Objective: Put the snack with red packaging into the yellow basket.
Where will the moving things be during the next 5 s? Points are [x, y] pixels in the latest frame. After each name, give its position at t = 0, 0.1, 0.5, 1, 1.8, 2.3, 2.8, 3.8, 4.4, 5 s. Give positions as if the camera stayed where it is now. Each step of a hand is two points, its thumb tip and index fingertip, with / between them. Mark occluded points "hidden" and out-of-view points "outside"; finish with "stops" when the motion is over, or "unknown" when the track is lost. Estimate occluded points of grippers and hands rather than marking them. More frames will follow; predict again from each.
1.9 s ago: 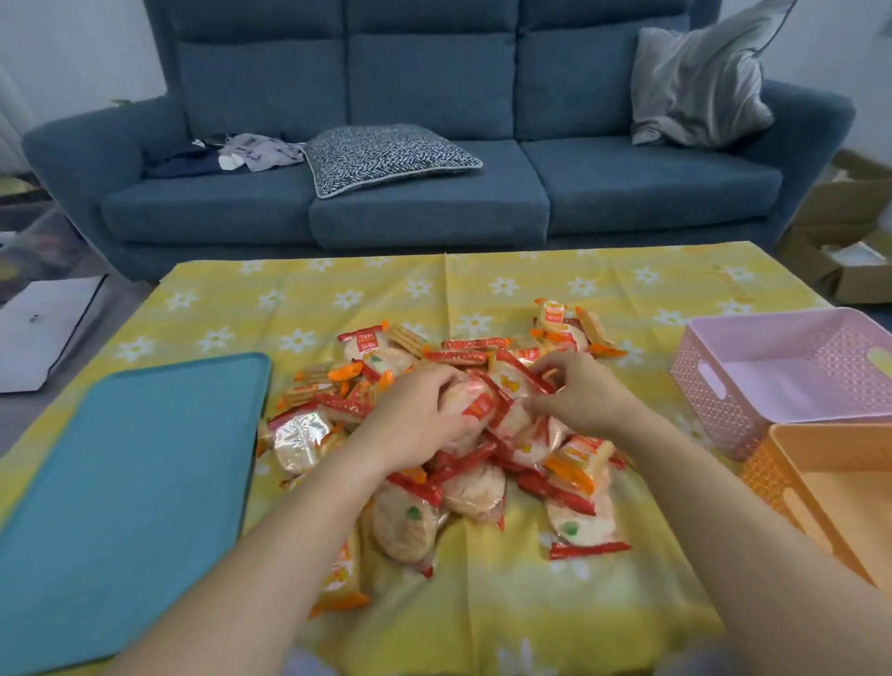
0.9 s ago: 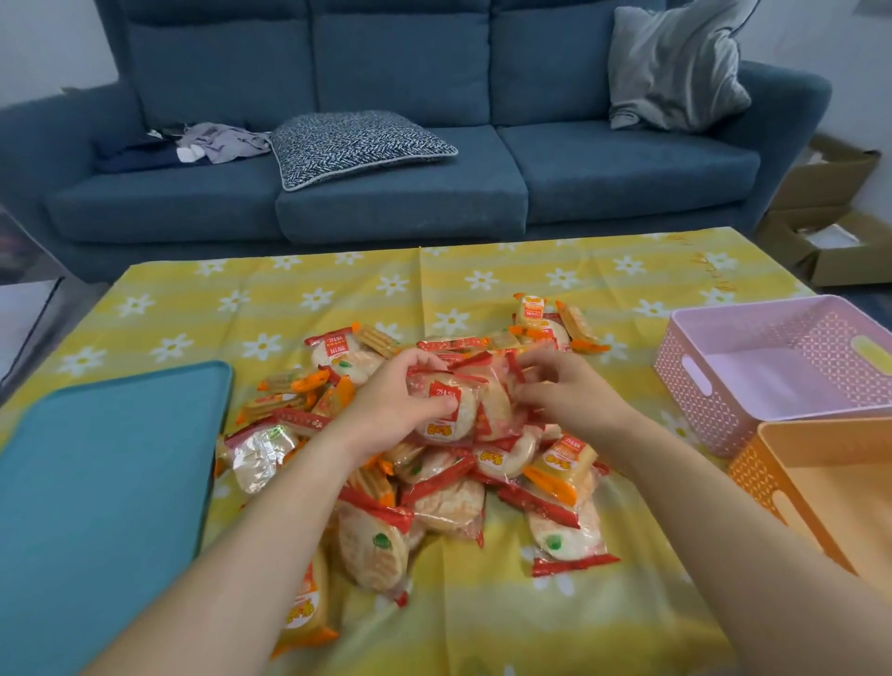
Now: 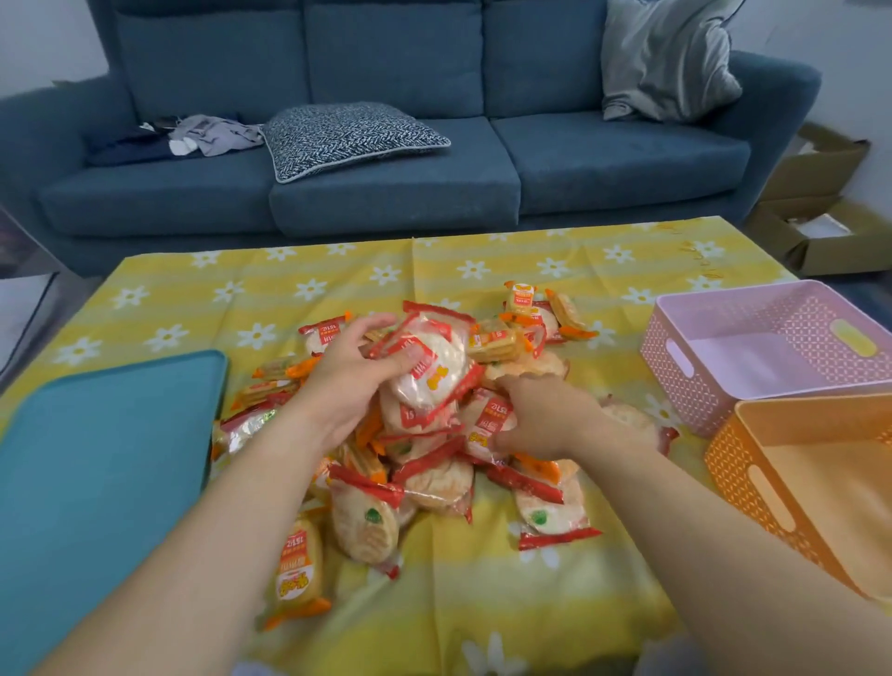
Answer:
bunch of red-wrapped rice crackers: [425, 367] [414, 359] [503, 353] outside [775, 506] [837, 522] [829, 524] [837, 513] [829, 514] [849, 515]
left hand: [422, 353]/[403, 318] [396, 340]/[393, 324] [474, 335]/[457, 314] [846, 399]/[820, 401] [720, 452]/[728, 431] [774, 458]/[736, 439] [762, 472]/[752, 425] [716, 457]/[724, 434] [754, 479]/[754, 464] [755, 482]/[761, 438]
right hand: [493, 439]/[500, 393] [489, 449]/[501, 394] [555, 326]/[525, 349] [886, 437]/outside [746, 480]/[760, 440] [779, 443]/[774, 416] [738, 430]/[735, 457] [791, 441]/[772, 414] [834, 463]/[834, 457] [827, 464]/[795, 442]

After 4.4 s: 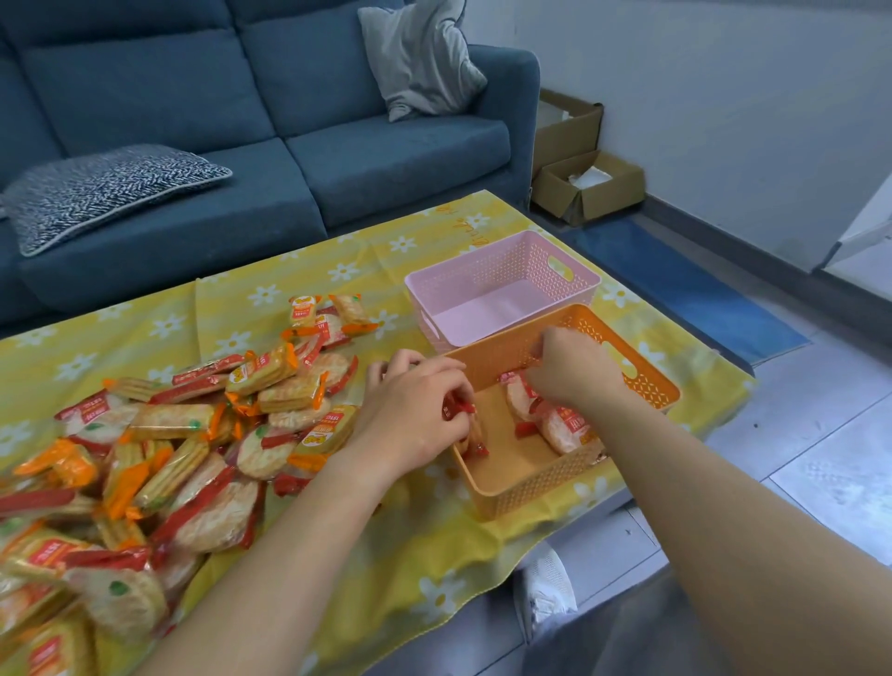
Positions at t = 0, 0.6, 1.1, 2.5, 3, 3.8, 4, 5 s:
bunch of red-wrapped rice crackers: [544, 415] [539, 413] [547, 422] [472, 400] stops
bunch of red-wrapped rice crackers: [334, 504] [334, 504] [334, 504] [334, 504] [334, 504] [316, 508] [289, 489] [241, 450]
bunch of red-wrapped rice crackers: [385, 406] [385, 406] [385, 406] [385, 406] [367, 427] [346, 452] [301, 436] [257, 425]
left hand: [469, 411]/[470, 398] [471, 413]/[470, 375] [481, 416]/[488, 390] [417, 399]/[419, 375] [259, 514]/[271, 504] [321, 509]/[265, 430] [293, 484]/[249, 418] [248, 438]/[242, 431]
right hand: [541, 374]/[540, 369] [527, 378]/[501, 368] [531, 401]/[541, 371] [482, 350]/[459, 342] [366, 436]/[376, 401] [338, 446]/[367, 429] [329, 414]/[329, 420] [223, 497]/[278, 421]

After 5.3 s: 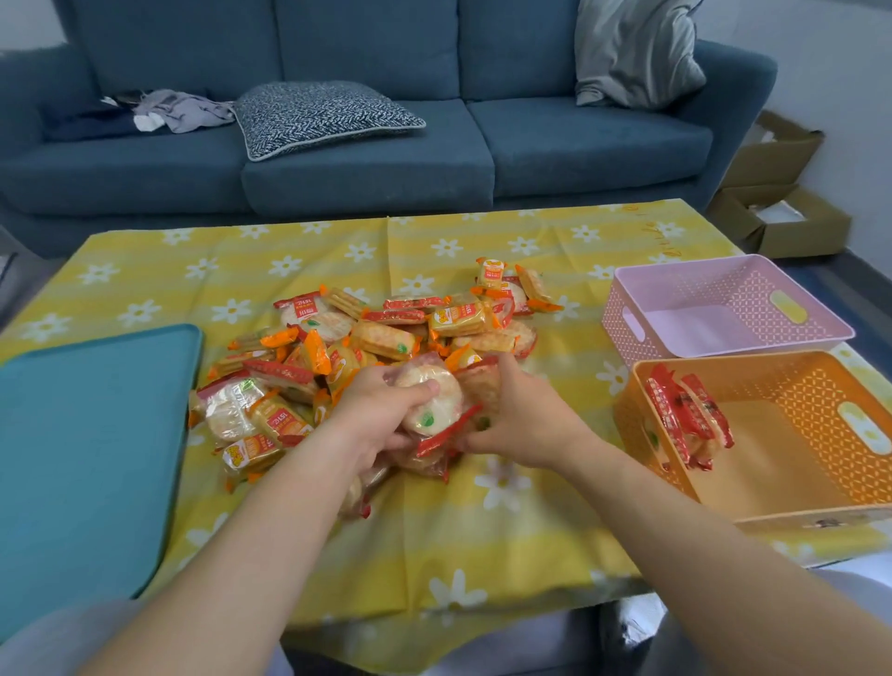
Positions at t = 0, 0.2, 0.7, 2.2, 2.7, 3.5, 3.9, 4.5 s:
bunch of red-wrapped rice crackers: [432, 401] [425, 402] [408, 416] [312, 484] [547, 361] [713, 431] [707, 430] [784, 382]
bunch of red-wrapped rice crackers: [482, 386] [466, 388] [482, 401] [465, 371] [636, 302] [805, 415] [788, 424] [852, 441]
left hand: [439, 387]/[419, 376] [427, 393]/[422, 385] [410, 390]/[396, 386] [326, 477]/[326, 446] [548, 341]/[543, 330] [734, 428]/[726, 393] [731, 431]/[718, 408] [797, 347]/[754, 337]
right hand: [451, 448]/[483, 369] [430, 460]/[471, 349] [487, 391]/[489, 396] [466, 378]/[461, 375] [626, 339]/[653, 292] [772, 428]/[798, 425] [805, 445]/[812, 414] [809, 383]/[816, 327]

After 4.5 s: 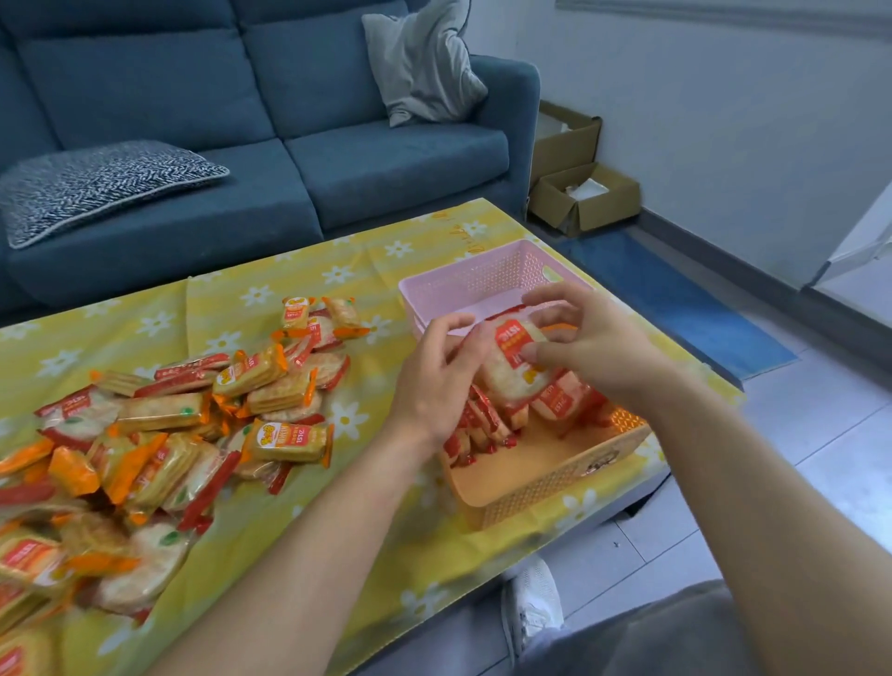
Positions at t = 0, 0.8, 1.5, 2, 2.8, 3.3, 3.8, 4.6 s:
bunch of red-wrapped rice crackers: [510, 358] [493, 363] [500, 375] [505, 383] [508, 389] [512, 390] [520, 392] [529, 399]
bunch of red-wrapped rice crackers: [564, 396] [541, 410] [553, 387] [543, 411] [579, 374] [579, 400] [595, 368] [583, 390]
left hand: [492, 329]/[480, 325] [504, 367]/[495, 336] [506, 380]/[480, 354] [521, 398]/[505, 343] [521, 392]/[501, 353] [520, 388]/[501, 353] [513, 408]/[498, 357] [521, 408]/[521, 369]
right hand: [522, 355]/[518, 304] [552, 373]/[545, 348] [587, 334]/[556, 335] [534, 370]/[521, 357] [519, 445]/[534, 398] [571, 406]/[560, 381] [532, 396]/[527, 363] [561, 336]/[577, 335]

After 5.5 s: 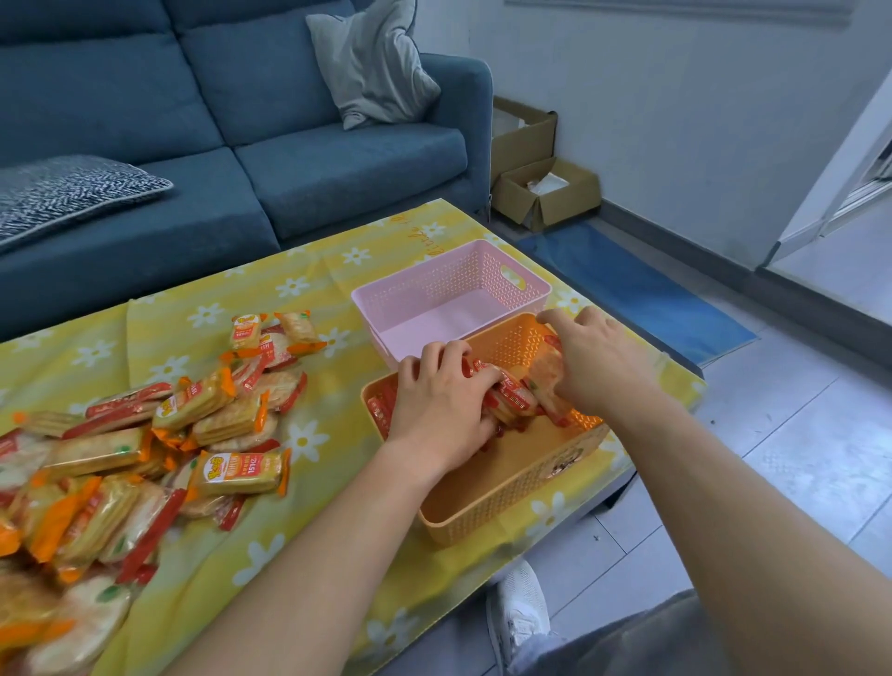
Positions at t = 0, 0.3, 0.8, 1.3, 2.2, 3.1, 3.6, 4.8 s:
bunch of red-wrapped rice crackers: [505, 394] [506, 394] [487, 391] [453, 395] stops
bunch of red-wrapped rice crackers: [549, 379] [540, 368] [522, 382] [525, 371] [525, 371] [525, 371] hidden hidden
bunch of red-wrapped rice crackers: [81, 623] [81, 623] [81, 623] [76, 633] [67, 649] outside outside outside
bunch of red-wrapped rice crackers: hidden hidden hidden hidden [92, 541] [92, 541] [155, 538] outside
left hand: [497, 410]/[500, 366] [498, 407]/[499, 368] [498, 405]/[467, 352] [187, 495]/[196, 485] [81, 661]/[118, 550] outside outside outside
right hand: [566, 370]/[542, 309] [546, 355]/[543, 319] [528, 343]/[508, 335] [269, 435]/[248, 439] [183, 500]/[192, 460] [46, 478]/[10, 489] [133, 526]/[189, 473] outside

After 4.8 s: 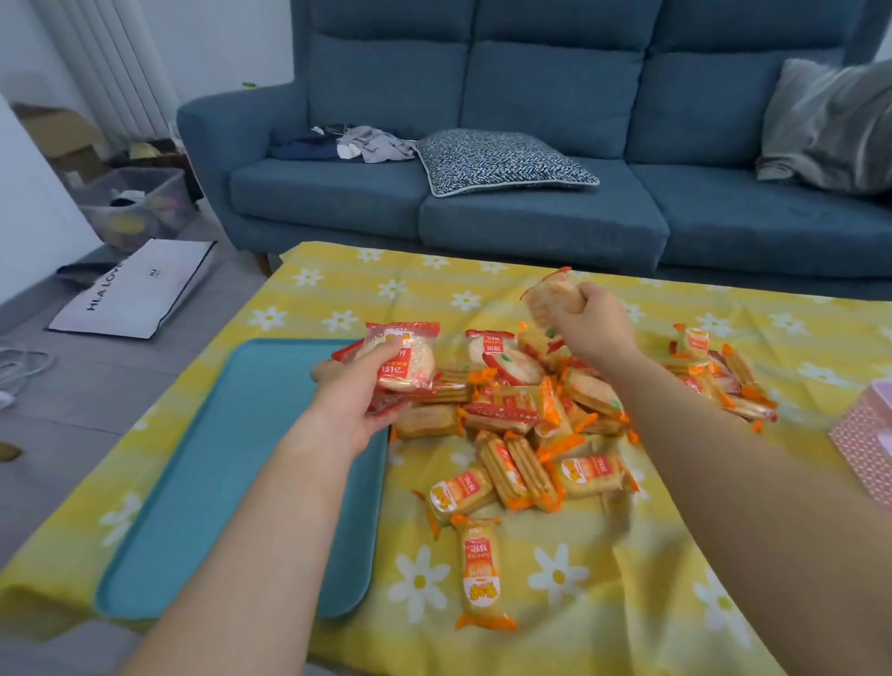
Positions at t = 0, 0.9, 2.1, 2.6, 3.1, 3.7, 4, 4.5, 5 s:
bunch of red-wrapped rice crackers: [397, 361] [486, 357] [836, 415] outside outside stops
bunch of red-wrapped rice crackers: [553, 298] [578, 364] outside outside outside outside stops
left hand: [405, 339]/[375, 349] [490, 341]/[472, 346] [813, 384]/[756, 368] outside outside outside outside outside outside
right hand: [555, 304]/[563, 298] [565, 357]/[578, 340] outside outside outside outside outside outside outside

